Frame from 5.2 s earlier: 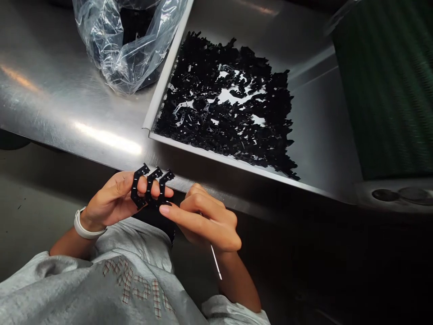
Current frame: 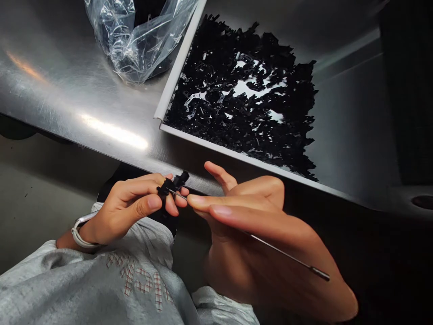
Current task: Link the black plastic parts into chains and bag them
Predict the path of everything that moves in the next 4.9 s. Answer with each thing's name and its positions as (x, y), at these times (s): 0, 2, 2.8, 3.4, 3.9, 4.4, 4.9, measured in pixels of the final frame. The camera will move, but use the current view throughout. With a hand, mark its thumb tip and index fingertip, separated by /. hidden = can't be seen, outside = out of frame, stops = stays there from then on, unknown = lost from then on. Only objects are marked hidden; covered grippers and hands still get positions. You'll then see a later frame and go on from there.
bunch of three black plastic links: (173, 186) (173, 199) stops
thin metal rod tool: (254, 237) (276, 250) (274, 247) (274, 251) (269, 249) (276, 248) hidden
left hand: (156, 196)/(175, 220) (154, 200)/(169, 234) (151, 199)/(168, 230) (152, 199)/(170, 231) (157, 203)/(173, 235) (154, 196)/(174, 229) (158, 202)/(171, 235)
right hand: (198, 200)/(198, 218) (207, 202)/(206, 222) (212, 198)/(206, 214) (183, 212)/(195, 224) (207, 192)/(213, 223) (198, 202)/(215, 218) (221, 195)/(219, 219)

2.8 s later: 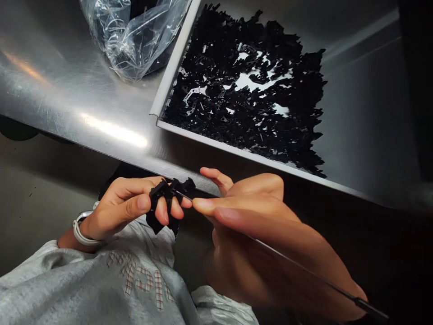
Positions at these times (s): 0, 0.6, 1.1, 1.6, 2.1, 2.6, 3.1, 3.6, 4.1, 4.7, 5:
bunch of three black plastic links: (169, 196) (170, 196) (170, 198) (170, 197) (172, 198) (166, 200) (170, 202) (174, 204) (173, 203) (174, 200) (172, 199)
thin metal rod tool: (274, 250) (275, 255) hidden (277, 251) hidden (278, 260) (282, 262) (278, 261) (279, 259) (281, 250) (277, 243)
left hand: (146, 198)/(163, 231) (147, 199)/(166, 231) (151, 203)/(169, 235) (148, 196)/(169, 229) (153, 202)/(167, 235) (143, 189)/(152, 230) (143, 198)/(151, 235) (157, 211)/(171, 249) (156, 212)/(171, 247) (154, 205)/(173, 241) (155, 207)/(173, 238)
right hand: (208, 197)/(202, 214) (179, 212)/(191, 225) (202, 191)/(209, 224) (194, 201)/(211, 219) (216, 194)/(215, 220) (241, 196)/(225, 234) (241, 202)/(221, 233) (222, 211)/(215, 226) (244, 188)/(222, 225) (218, 189)/(223, 218) (219, 189)/(222, 213)

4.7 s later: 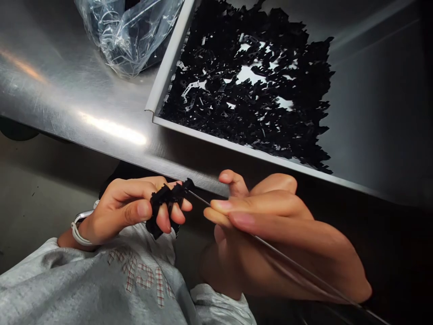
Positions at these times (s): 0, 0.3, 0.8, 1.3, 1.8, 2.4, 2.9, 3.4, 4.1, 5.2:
bunch of three black plastic links: (168, 200) (167, 198) (169, 202) (168, 200) (167, 198) (161, 200) (166, 201) (169, 201) (170, 200) (178, 207)
thin metal rod tool: (281, 253) (276, 245) (282, 249) (278, 241) (274, 248) (303, 189) (212, 186) (215, 183) (220, 183) (216, 183)
left hand: (148, 206)/(168, 242) (148, 207)/(168, 239) (157, 213)/(167, 246) (150, 208)/(165, 243) (148, 205)/(165, 235) (140, 194)/(138, 230) (147, 192)/(143, 225) (151, 188)/(148, 225) (152, 187)/(150, 220) (160, 195)/(154, 230)
right hand: (215, 187)/(220, 218) (216, 188)/(218, 213) (216, 188)/(222, 216) (198, 191)/(209, 216) (216, 188)/(219, 218) (261, 187)/(251, 184) (175, 201)/(186, 204) (181, 192)/(192, 203) (191, 197)/(195, 200) (178, 206)/(187, 203)

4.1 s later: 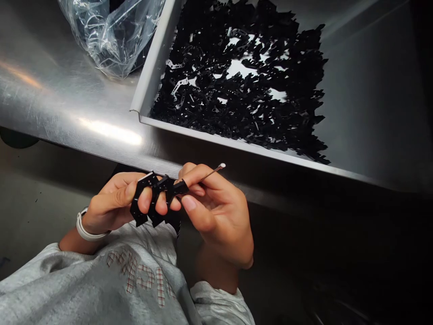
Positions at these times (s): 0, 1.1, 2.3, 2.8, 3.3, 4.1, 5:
bunch of three black plastic links: (156, 198) (164, 205) (167, 201) (165, 194) (156, 173) (149, 169) (156, 170)
thin metal rod tool: (204, 178) (200, 178) (194, 173) (191, 168) (204, 162) (175, 173) (176, 172)
left hand: (136, 186)/(138, 219) (146, 193)/(143, 229) (160, 193)/(160, 229) (153, 183)/(157, 215) (143, 171)/(156, 195) (132, 166)/(145, 181) (148, 175)/(162, 179)
right hand: (174, 194)/(182, 197) (163, 203)/(174, 200) (158, 194)/(172, 195) (178, 167)/(167, 174) (200, 155)/(177, 159) (165, 173)/(158, 179) (175, 170)/(158, 183)

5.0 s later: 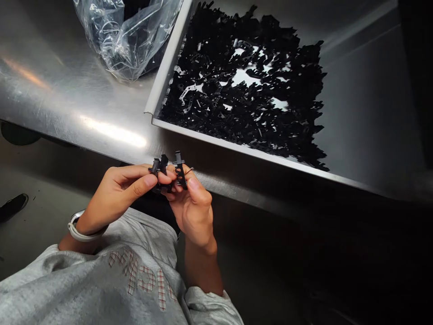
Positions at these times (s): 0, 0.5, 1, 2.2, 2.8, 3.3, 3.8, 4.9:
bunch of three black plastic links: (167, 171) (173, 172) (176, 171) (164, 173) (166, 171) (171, 174) (167, 171) (170, 169)
thin metal rod tool: (186, 173) (199, 179) (207, 176) hidden (188, 178) (209, 182) (193, 184) (192, 181)
left hand: (161, 175)/(173, 180) (158, 175)/(170, 182) (151, 163)/(163, 177) (150, 186)/(165, 192) (157, 189)/(168, 186) (166, 185)/(169, 183) (169, 183)/(169, 181) (183, 182)/(179, 177)
right hand: (186, 171)/(167, 184) (170, 181)/(173, 191) (178, 181)/(173, 187) (180, 171)/(158, 174) (179, 176)/(158, 182) (201, 171)/(175, 186) (182, 172)/(159, 182) (183, 176)/(159, 184)

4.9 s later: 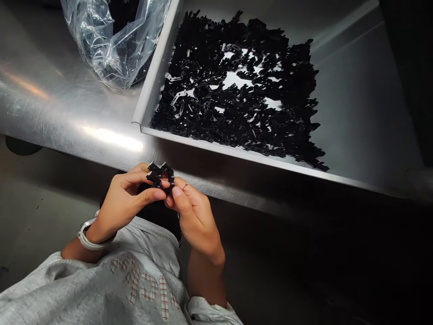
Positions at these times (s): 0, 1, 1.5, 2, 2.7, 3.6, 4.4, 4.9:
bunch of three black plastic links: (160, 176) (164, 172) (163, 178) (162, 182) (164, 183) (165, 184) (164, 192) (158, 192)
thin metal rod tool: (183, 188) (184, 181) (187, 184) (186, 190) (188, 188) hidden (192, 197) (192, 199)
left hand: (172, 190)/(169, 184) (167, 179)/(167, 183) (157, 176)/(157, 182) (155, 190)/(157, 190) (160, 183)/(162, 186) (161, 182)/(159, 187) (162, 201)/(163, 204) (154, 203)/(154, 203)
right hand: (173, 183)/(152, 191) (160, 176)/(161, 187) (163, 182)/(161, 191) (162, 189)/(157, 195) (164, 187)/(156, 192) (171, 181)/(167, 197) (174, 200)/(179, 216) (173, 202)/(172, 213)

